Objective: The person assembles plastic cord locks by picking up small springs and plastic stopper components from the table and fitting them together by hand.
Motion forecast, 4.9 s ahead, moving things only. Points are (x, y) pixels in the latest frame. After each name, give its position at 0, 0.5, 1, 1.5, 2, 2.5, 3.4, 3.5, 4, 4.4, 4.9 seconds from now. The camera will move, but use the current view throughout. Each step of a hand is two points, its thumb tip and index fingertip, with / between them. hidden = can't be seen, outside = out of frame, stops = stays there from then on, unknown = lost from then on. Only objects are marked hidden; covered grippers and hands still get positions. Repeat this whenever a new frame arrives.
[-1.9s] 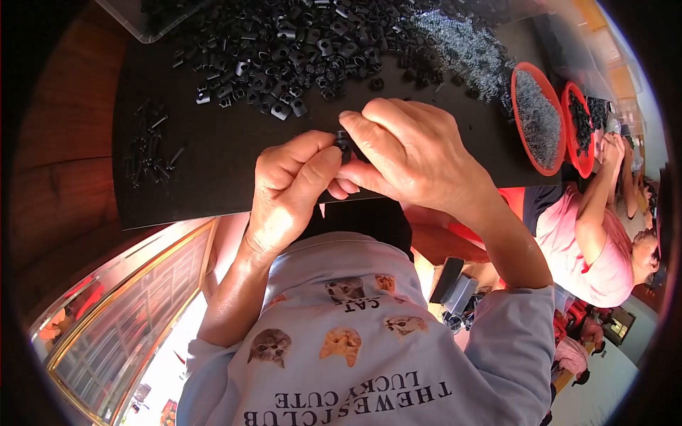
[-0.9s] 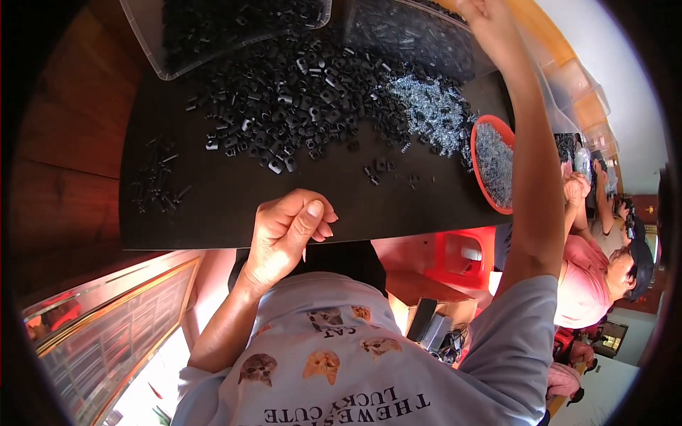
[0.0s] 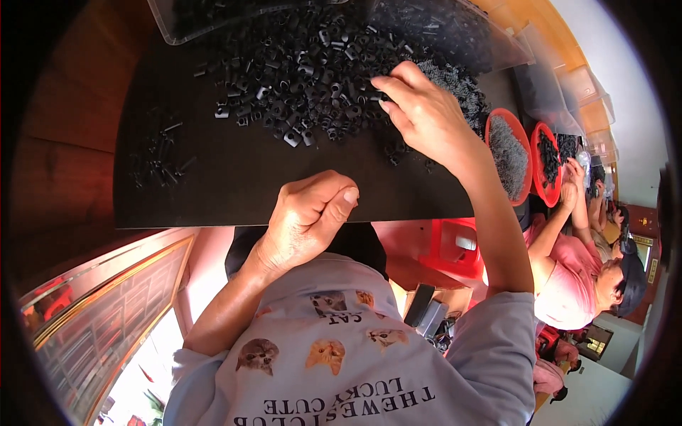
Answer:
black cord lock housing: (378, 96) (361, 111) (339, 161) (340, 171) (341, 168) (336, 163) (338, 181) (340, 180) (336, 166) stops
small metal spring: hidden hidden hidden (424, 130) (420, 123) (363, 155) hidden hidden hidden hidden hidden
left hand: (354, 189)/(351, 201) (351, 184)/(351, 199) (335, 166)/(351, 180) (332, 165)/(340, 193) (332, 167)/(344, 184) (327, 160)/(347, 178) (336, 182)/(342, 200) (334, 184)/(343, 199) (335, 170)/(348, 182) (336, 174)/(349, 185) (335, 174)/(347, 188)
right hand: (391, 104)/(380, 87) (367, 115)/(365, 105) (349, 167)/(343, 154) (436, 133)/(433, 120) (427, 125)/(428, 120) (371, 147)/(367, 145) (406, 127)/(399, 117) (396, 119)/(389, 112) (371, 122)/(363, 111) (372, 123)/(364, 114) (368, 148)/(358, 136)

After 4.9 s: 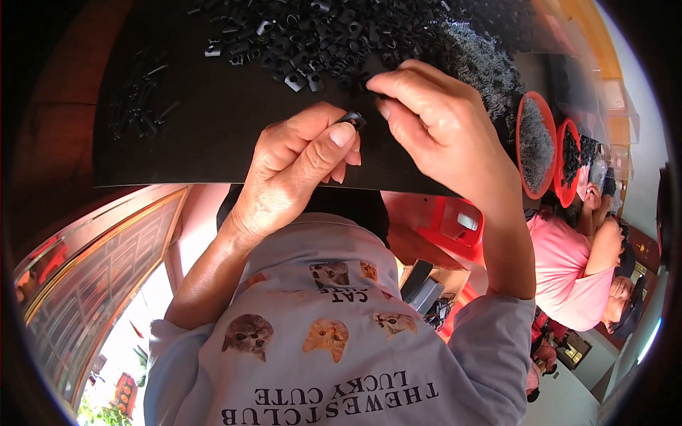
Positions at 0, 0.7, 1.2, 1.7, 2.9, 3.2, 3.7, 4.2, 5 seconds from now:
black cord lock housing: (352, 121) (352, 129) (355, 128) (350, 124) (383, 121) (414, 75) hidden hidden hidden
black cord lock plunger: (379, 97) (378, 113) (361, 119) (356, 118) hidden hidden hidden hidden hidden
left hand: (345, 127)/(357, 146) (340, 128)/(354, 151) (349, 130)/(354, 162) (352, 123)/(346, 164) (323, 101)/(361, 129) (332, 109)/(360, 131) (344, 118)/(363, 141) (351, 125)/(365, 142) (351, 129)/(364, 145)
right hand: (389, 101)/(379, 85) (391, 109)/(382, 108) (375, 124)/(368, 119) (368, 121)/(364, 117) (380, 128)/(396, 102) (411, 86)/(427, 56) unknown

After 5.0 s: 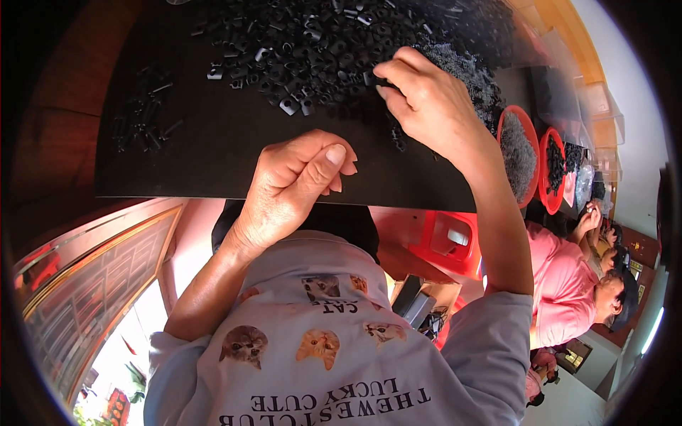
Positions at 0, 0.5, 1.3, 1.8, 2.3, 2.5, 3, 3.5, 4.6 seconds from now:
black cord lock housing: (370, 78) (375, 97) (337, 145) (333, 143) (355, 156) (356, 161) (352, 163) stops
small metal spring: hidden hidden hidden (449, 92) (370, 149) (361, 154) hidden hidden hidden
left hand: (340, 148)/(351, 163) (337, 142)/(351, 149) (340, 149)/(346, 161) (342, 147)/(349, 156) (359, 170)/(350, 162) (360, 175)/(352, 167) (359, 175)/(350, 169) (354, 172)/(353, 164) (346, 171)/(344, 172)
right hand: (391, 89)/(392, 83) (376, 112)/(379, 91) (455, 92)/(458, 84) (457, 91)/(456, 88) (382, 146)/(384, 140) (371, 147)/(373, 142) (374, 166)/(365, 152) (353, 153)/(366, 157) (377, 101)/(372, 87)

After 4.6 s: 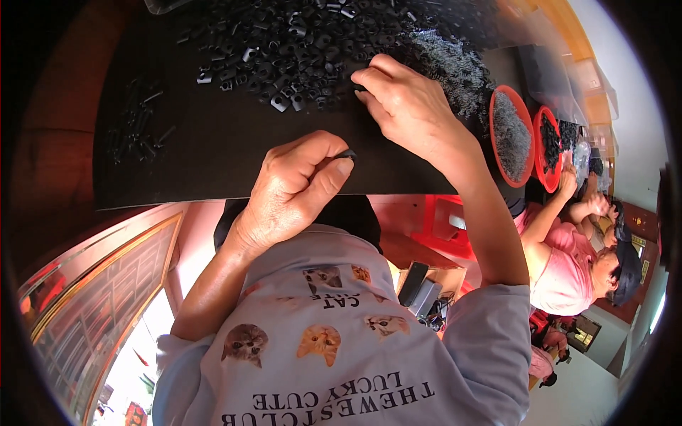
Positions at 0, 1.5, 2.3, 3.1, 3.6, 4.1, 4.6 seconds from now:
black cord lock housing: (346, 155) (337, 145) (342, 143) stops
black cord lock plunger: (359, 87) (361, 135) (351, 136) stops
left hand: (342, 161)/(340, 163) (333, 149)/(338, 153) (333, 148)/(345, 151) (341, 148)/(348, 149) (343, 151)/(345, 153) stops
right hand: (367, 92)/(361, 79) (366, 139)/(359, 120) (362, 136)/(358, 130) (364, 139)/(360, 133) (366, 141)/(363, 138) (366, 142)/(365, 137) (369, 142)/(369, 136)

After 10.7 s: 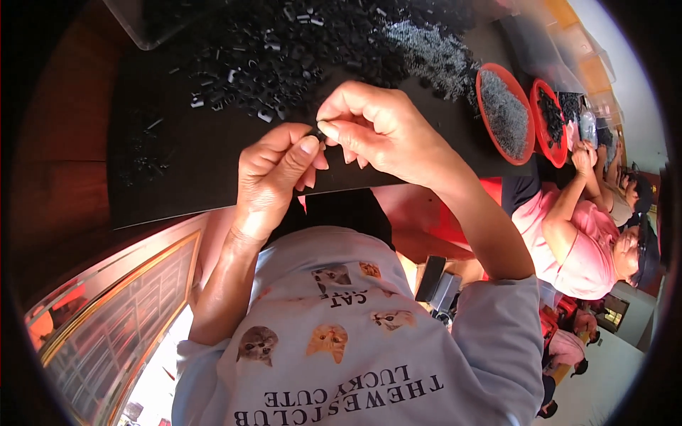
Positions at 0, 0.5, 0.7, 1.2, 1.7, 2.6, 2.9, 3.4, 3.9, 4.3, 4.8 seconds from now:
black cord lock housing: (317, 134) (316, 135) (330, 129) (378, 47) hidden hidden hidden hidden hidden hidden hidden
pile of black plastic housings: (269, 62) (269, 62) (269, 62) (269, 62) (269, 62) (255, 48) (256, 71) (280, 68) (277, 63) stops
left hand: (312, 136)/(322, 144) (304, 135)/(320, 138) (298, 132)/(322, 130) (292, 139)/(310, 144) (305, 146)/(319, 154) (344, 163)/(342, 166) (343, 163)/(339, 167) (344, 167)/(341, 169) (345, 172)/(342, 176) (176, 25)/(177, 10) outside
right hand: (326, 126)/(324, 123) (318, 156)/(322, 117) (330, 143)/(344, 115) (373, 67)/(393, 33) (411, 5)/outside (263, 104)/(246, 70) (210, 84)/(199, 56) (245, 63)/(233, 43) (348, 73)/(345, 51) (333, 42)/(331, 26) (343, 59)/(344, 41)

